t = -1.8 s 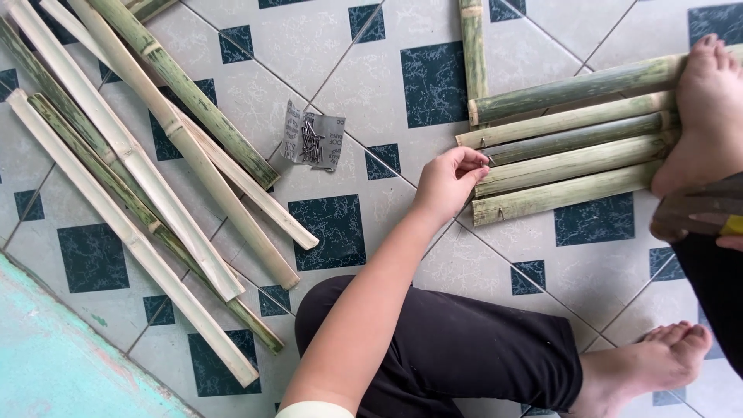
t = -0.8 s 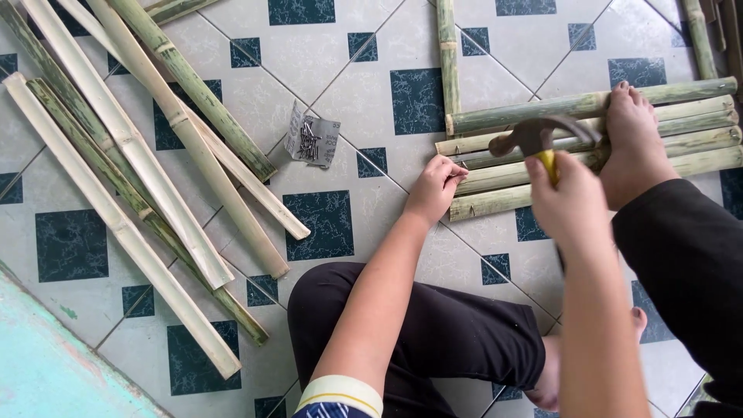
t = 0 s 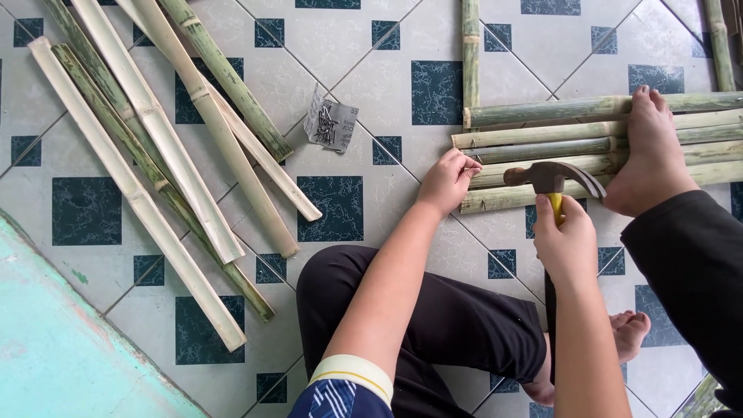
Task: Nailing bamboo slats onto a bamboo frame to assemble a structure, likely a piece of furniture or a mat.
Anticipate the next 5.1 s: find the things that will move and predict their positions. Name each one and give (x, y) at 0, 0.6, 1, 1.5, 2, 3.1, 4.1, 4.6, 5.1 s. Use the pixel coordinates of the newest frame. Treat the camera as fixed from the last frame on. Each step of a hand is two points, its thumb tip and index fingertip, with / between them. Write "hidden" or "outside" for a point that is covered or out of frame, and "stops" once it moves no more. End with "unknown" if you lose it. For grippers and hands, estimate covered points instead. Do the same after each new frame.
claw hammer with yellow and black handle: (554, 195) (537, 193) (526, 192) (518, 191) (514, 187) (507, 183) (502, 183) (497, 184) (508, 180)
right hand: (546, 199)/(545, 204) (531, 196)/(531, 199) (519, 197)/(522, 205) (509, 195)/(517, 206) (500, 192)/(515, 204) (502, 189)/(512, 210) (498, 188)/(509, 205) (491, 191)/(502, 209) (497, 189)/(508, 202)

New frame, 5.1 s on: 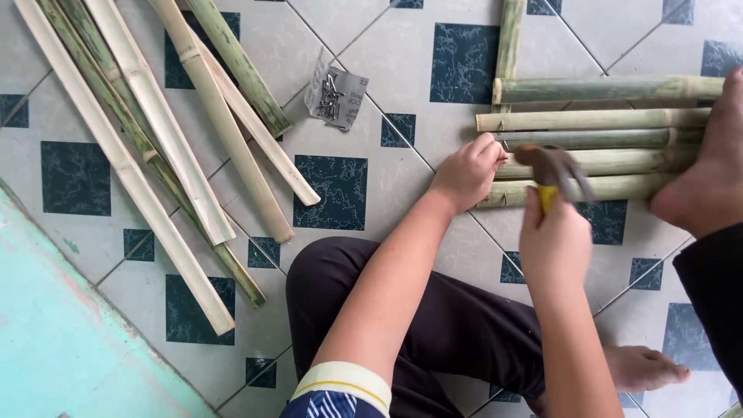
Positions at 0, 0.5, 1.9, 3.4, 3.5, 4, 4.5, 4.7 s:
claw hammer with yellow and black handle: (549, 183) (540, 183) (546, 179) (575, 142) (540, 155) (560, 139) (559, 143) (552, 151)
left hand: (502, 164)/(495, 163) (497, 164)/(495, 164) (484, 145)/(467, 117) (466, 155)/(451, 121) (467, 153)/(452, 118) (463, 152)/(461, 134) (435, 137)/(434, 118) (428, 132)/(428, 115)
right hand: (534, 192)/(545, 208) (521, 191)/(538, 214) (533, 192)/(548, 190) (550, 165)/(571, 179) (537, 170)/(559, 176) (549, 154)/(570, 167) (542, 163)/(563, 171) (538, 166)/(563, 173)

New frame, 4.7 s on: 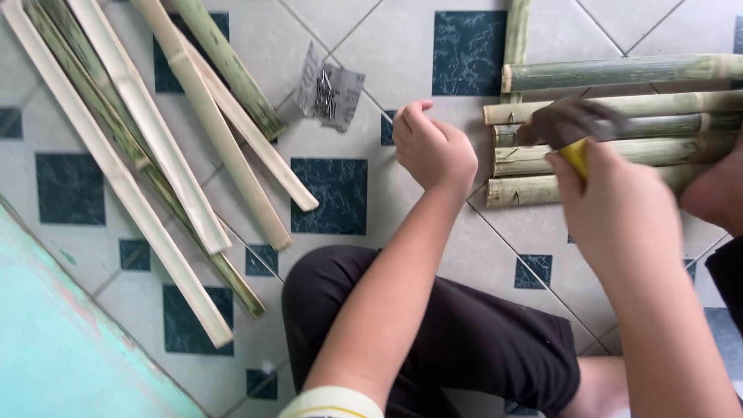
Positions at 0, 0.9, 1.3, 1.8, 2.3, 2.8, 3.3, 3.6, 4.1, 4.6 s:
claw hammer with yellow and black handle: (572, 139) (573, 135) (638, 114) (643, 165) (602, 171) (568, 159) (571, 157) (585, 159) (583, 152) (563, 156)
left hand: (429, 124)/(428, 105) (414, 102)/(419, 83) (463, 138)/(481, 129) (515, 149)/(512, 150) (515, 152)/(513, 152) (514, 148)/(514, 147) (510, 148)/(513, 143) (507, 149)/(512, 142) (509, 143)/(513, 138) (505, 146)/(510, 135)
right hand: (556, 159)/(586, 164) (563, 154)/(598, 161) (613, 130)/(640, 137) (626, 176)/(637, 199) (587, 184)/(602, 206) (555, 173)/(574, 175) (556, 171)/(577, 171) (563, 171)/(585, 179) (563, 166)/(583, 186) (547, 172)/(567, 170)

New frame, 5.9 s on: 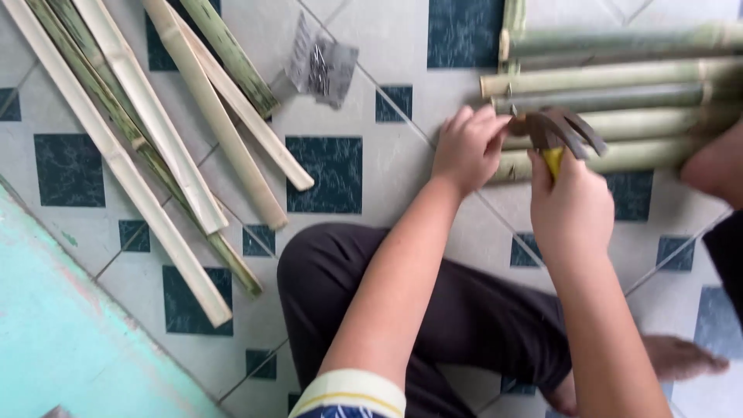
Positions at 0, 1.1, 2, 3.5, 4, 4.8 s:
claw hammer with yellow and black handle: (553, 144) (547, 142) (556, 138) (635, 83) (564, 118) (558, 112)
left hand: (500, 134)/(510, 124) (496, 127)/(506, 123) (471, 114)/(495, 111) (421, 72)/(439, 53) stops
right hand: (542, 158)/(562, 165) (538, 155)/(557, 170) (541, 154)/(561, 166) (599, 103)/(625, 110) (571, 131)/(596, 146) (569, 125)/(600, 137)

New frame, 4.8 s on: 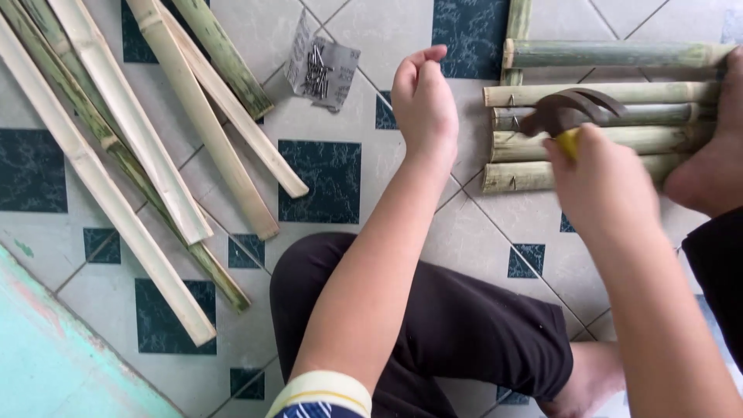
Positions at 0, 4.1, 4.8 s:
left hand: (429, 78)/(446, 60) (496, 174)/(475, 190) (492, 180)/(478, 195)

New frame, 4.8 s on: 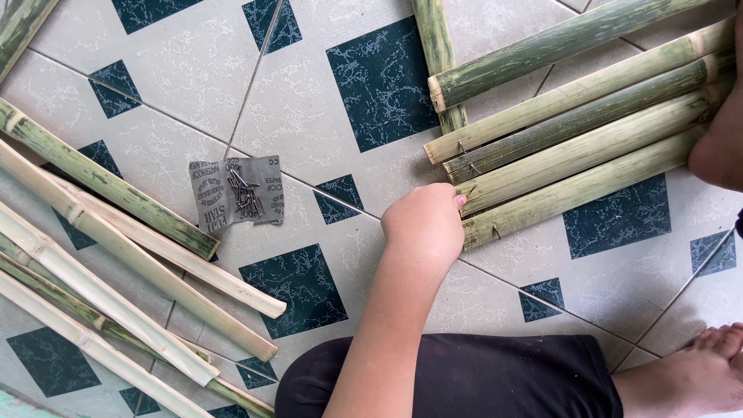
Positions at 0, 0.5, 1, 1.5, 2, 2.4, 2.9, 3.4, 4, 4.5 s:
claw hammer with yellow and black handle: hidden hidden outside outside outside outside outside (541, 176) (557, 162) (562, 174)
wide green bamboo slat: (590, 28) (590, 28) (590, 28) (590, 28) (671, 32) (660, 37) (659, 72) stops
left hand: (460, 202)/(452, 218) (458, 192)/(447, 209) (477, 159)/(473, 138) (457, 162)/(461, 139) (436, 157)/(441, 111) (432, 133)/(439, 104) (435, 155)/(420, 115) (432, 159)/(417, 121) (444, 159)/(417, 124) (430, 183)/(422, 153)

